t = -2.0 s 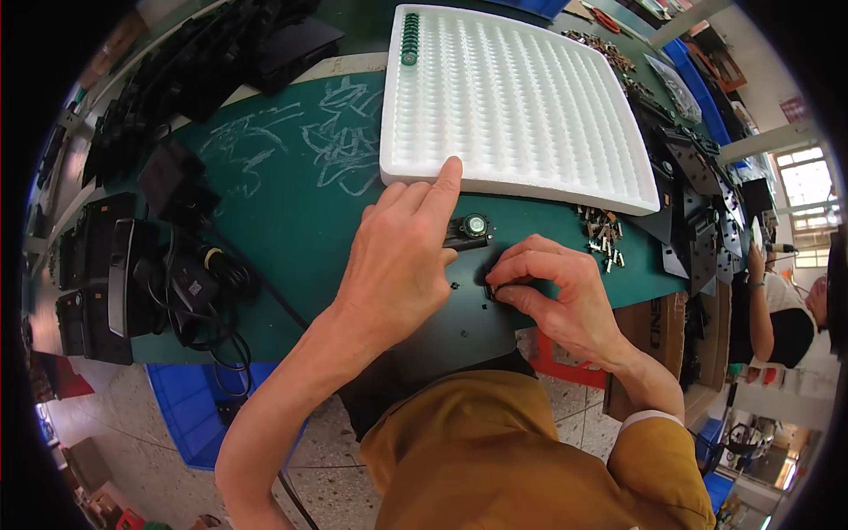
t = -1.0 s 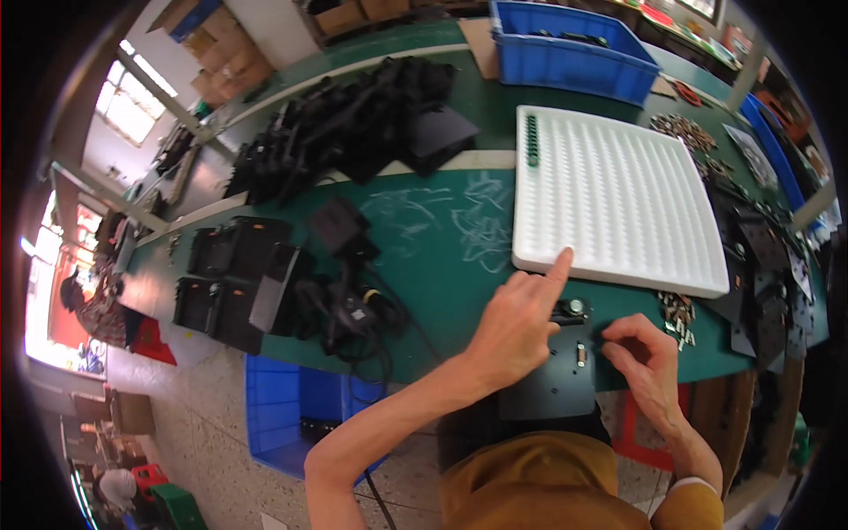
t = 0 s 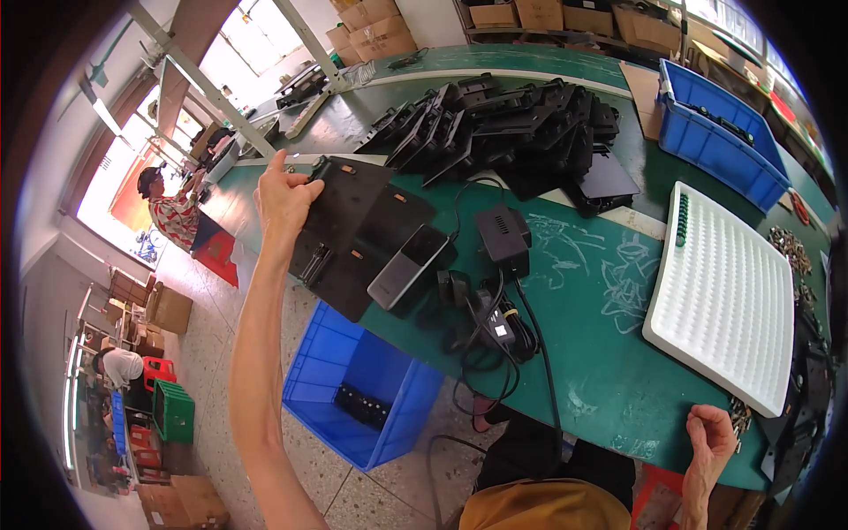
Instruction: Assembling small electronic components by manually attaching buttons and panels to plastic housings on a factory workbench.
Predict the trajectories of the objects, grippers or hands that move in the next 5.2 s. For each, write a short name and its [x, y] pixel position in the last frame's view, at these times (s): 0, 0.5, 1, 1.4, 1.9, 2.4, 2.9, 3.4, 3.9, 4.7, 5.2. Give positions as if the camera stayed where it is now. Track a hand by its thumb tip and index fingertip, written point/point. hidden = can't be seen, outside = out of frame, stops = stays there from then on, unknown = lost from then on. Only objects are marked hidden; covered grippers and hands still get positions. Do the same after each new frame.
black plastic housing plate: [342, 201] [282, 236] [288, 251] [292, 248] [294, 252] [294, 249] stops
black plastic housing plate: [606, 176] [606, 176] [606, 176] [606, 176] [606, 176] [606, 176] [606, 176] [595, 175] [598, 172] [600, 166] [642, 159]
small copper and metal component: [347, 168] [278, 207] [287, 226] [293, 226] [298, 232] [301, 229] [306, 226] [306, 226] [306, 226] hidden hidden
left hand: [316, 186]/[283, 153] [257, 221]/[231, 197] [261, 237]/[241, 212] [269, 234]/[252, 208] [274, 236]/[257, 213] [315, 220]/[310, 187] [593, 408]/[623, 373] unknown
right hand: [694, 419]/[695, 414] [696, 429]/[699, 422] [701, 433]/[704, 428] [703, 437]/[706, 432] [704, 437]/[707, 432] [687, 425]/[691, 419] [681, 300]/[677, 279] [604, 212]/[606, 180] [619, 202]/[615, 185] [611, 176]/[620, 168] [665, 171]/[665, 161]

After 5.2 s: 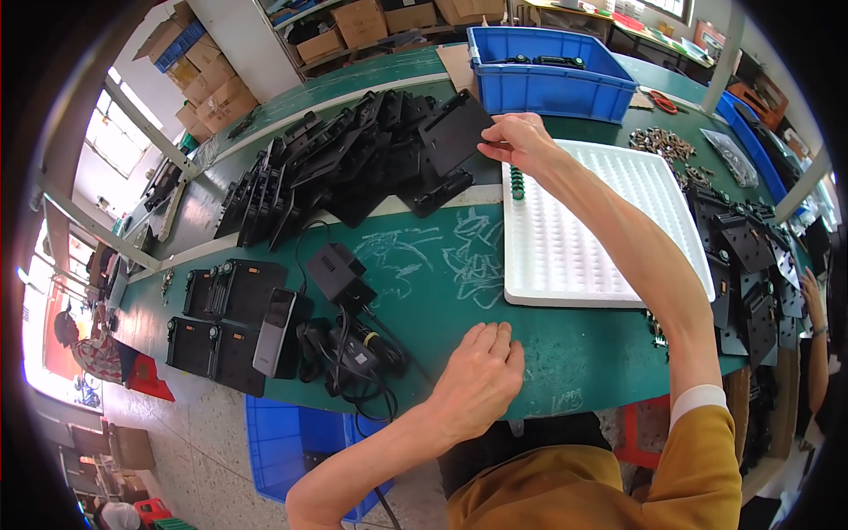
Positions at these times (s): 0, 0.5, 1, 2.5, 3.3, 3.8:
black plastic housing plate: [457, 132] [566, 329] [561, 395] [561, 385] stops
round green button: hidden hidden [526, 196] [518, 185] [578, 331] [572, 330]
left hand: [506, 387]/[512, 345] [477, 324]/[485, 308] [542, 373]/[542, 335] [538, 360]/[557, 292] stops
right hand: [485, 133]/[484, 123] [632, 385]/[623, 371] [562, 474]/[557, 461] [519, 181]/[521, 178] [579, 342]/[580, 325] [574, 344]/[575, 326]

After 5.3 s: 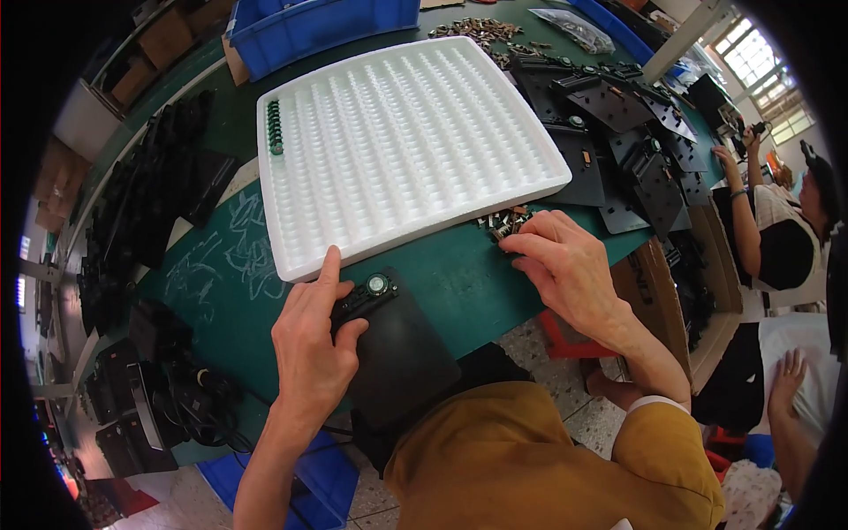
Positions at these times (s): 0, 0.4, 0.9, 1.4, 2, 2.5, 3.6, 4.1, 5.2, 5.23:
black plastic housing plate: [391, 351] [392, 351] [391, 350] [395, 353] [396, 350] [393, 353] [389, 345] [311, 390] [119, 456] [119, 456]
small copper and metal component: hidden [496, 258] [476, 273] [483, 276] [424, 328] [410, 330] [393, 333] [292, 373] [108, 437] [108, 437]
round green button: [378, 284] [377, 283] [374, 286] [378, 283] [383, 281] [383, 281] [376, 281] hidden [97, 453] [98, 453]
left hand: [353, 329]/[335, 246] [351, 328]/[333, 245] [350, 329]/[332, 245] [355, 327]/[340, 242] [359, 323]/[341, 239] [361, 323]/[343, 243] [365, 318]/[327, 230] [264, 347]/[179, 254] [110, 471]/[84, 470] [109, 471]/[84, 469]
right hand: [525, 264]/[511, 247] [510, 263]/[505, 260] [490, 280]/[477, 263] [500, 278]/[487, 266] [445, 334]/[422, 311] [433, 333]/[412, 317] [445, 306]/[439, 295] [462, 281]/[465, 277] [491, 269]/[488, 267] [492, 269]/[490, 267]

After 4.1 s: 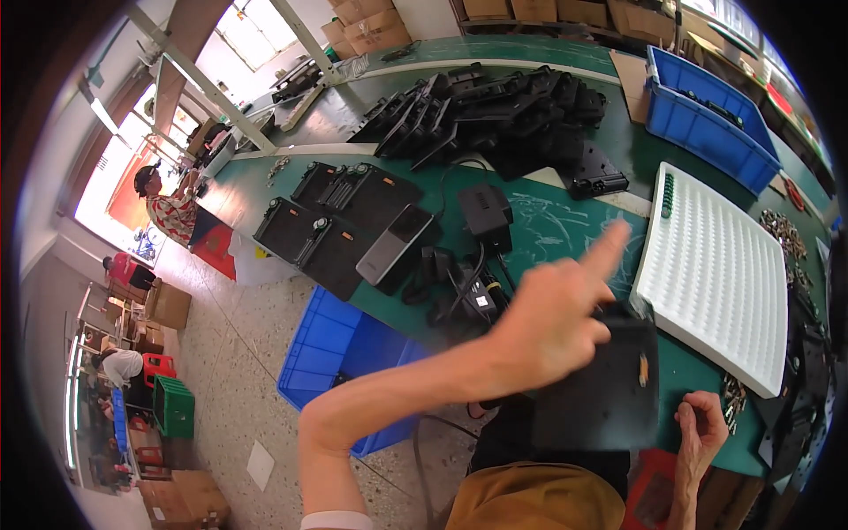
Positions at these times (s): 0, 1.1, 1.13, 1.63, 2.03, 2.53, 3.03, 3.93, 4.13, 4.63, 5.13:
black plastic housing plate: [599, 384] [281, 229] [282, 229] stops
black plastic housing plate: [592, 170] [592, 170] [592, 170] [592, 170] [592, 170] [592, 170] [592, 170] [586, 189] [589, 178] [593, 170] [646, 260]
small copper and metal component: [643, 370] [282, 209] [282, 208] [292, 210] [296, 211] [297, 209] [299, 203] [299, 203] [299, 203] hidden hidden
left hand: [594, 328]/[613, 219] [255, 225]/[229, 196] [255, 224]/[230, 196] [264, 221]/[244, 190] [269, 220]/[249, 193] [316, 203]/[304, 167] [580, 370]/[602, 328] [580, 370]/[602, 330] [586, 360]/[605, 323] [587, 354]/[606, 320] [649, 344]/[646, 273]
right hand: [684, 404]/[687, 404] [694, 413]/[695, 410] [694, 413]/[696, 411] [699, 417]/[700, 413] [699, 413]/[700, 407] [690, 408]/[692, 404] [633, 203]/[627, 178] [606, 206]/[600, 191] [602, 204]/[596, 189] [615, 183]/[603, 177] [648, 353]/[648, 311]

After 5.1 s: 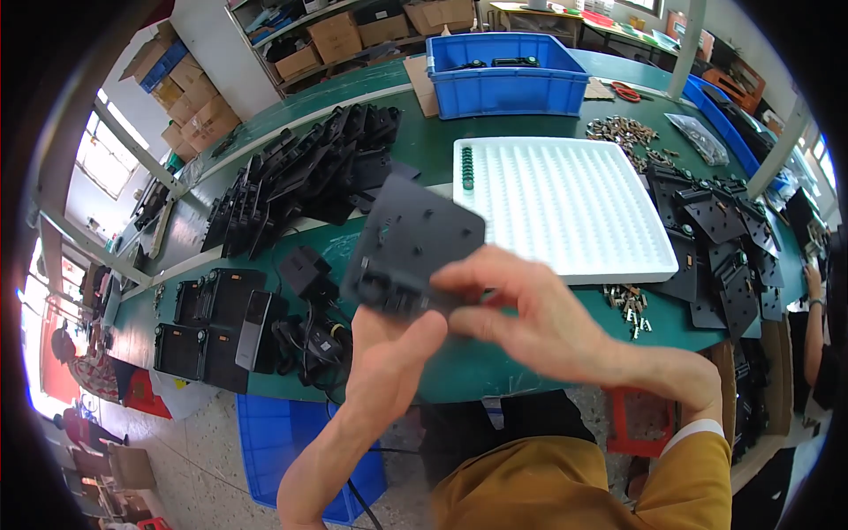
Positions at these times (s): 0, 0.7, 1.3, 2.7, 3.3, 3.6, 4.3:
black plastic housing plate: [413, 248] [516, 364] [512, 354] [513, 363] stops
round green button: [468, 185] [468, 185] [468, 185] [505, 224] [526, 307] stops
left hand: [438, 317]/[425, 257] [499, 363]/[520, 321] [504, 332]/[511, 304] [503, 333]/[500, 276] [505, 334]/[508, 273] stops
right hand: [460, 322]/[443, 287] [567, 374]/[562, 346] [560, 375]/[557, 357] [518, 221]/[512, 222] [535, 318]/[532, 299] stops

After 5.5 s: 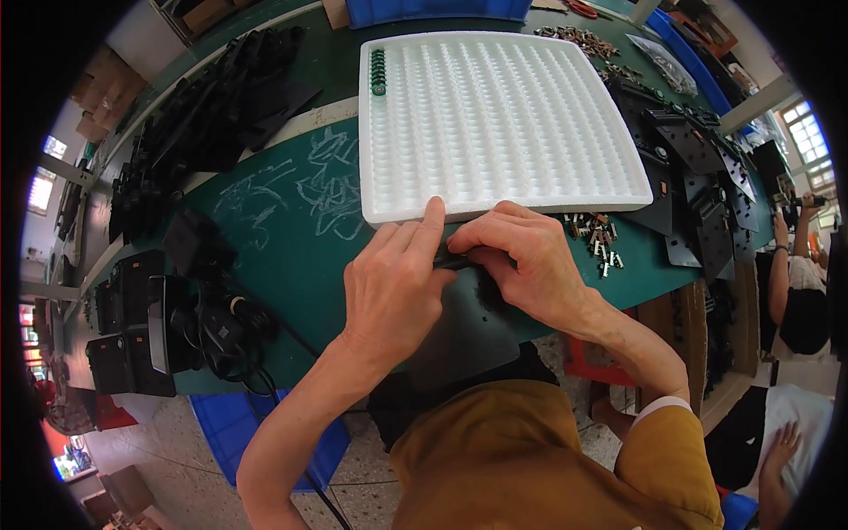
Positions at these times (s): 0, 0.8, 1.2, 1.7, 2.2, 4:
small copper and metal component: hidden hidden hidden [599, 270] [583, 281] [558, 279]
right hand: [479, 254]/[461, 245] [493, 248]/[476, 239] [498, 249]/[479, 242] [614, 287]/[611, 266] [588, 297]/[590, 272] [566, 289]/[566, 268]

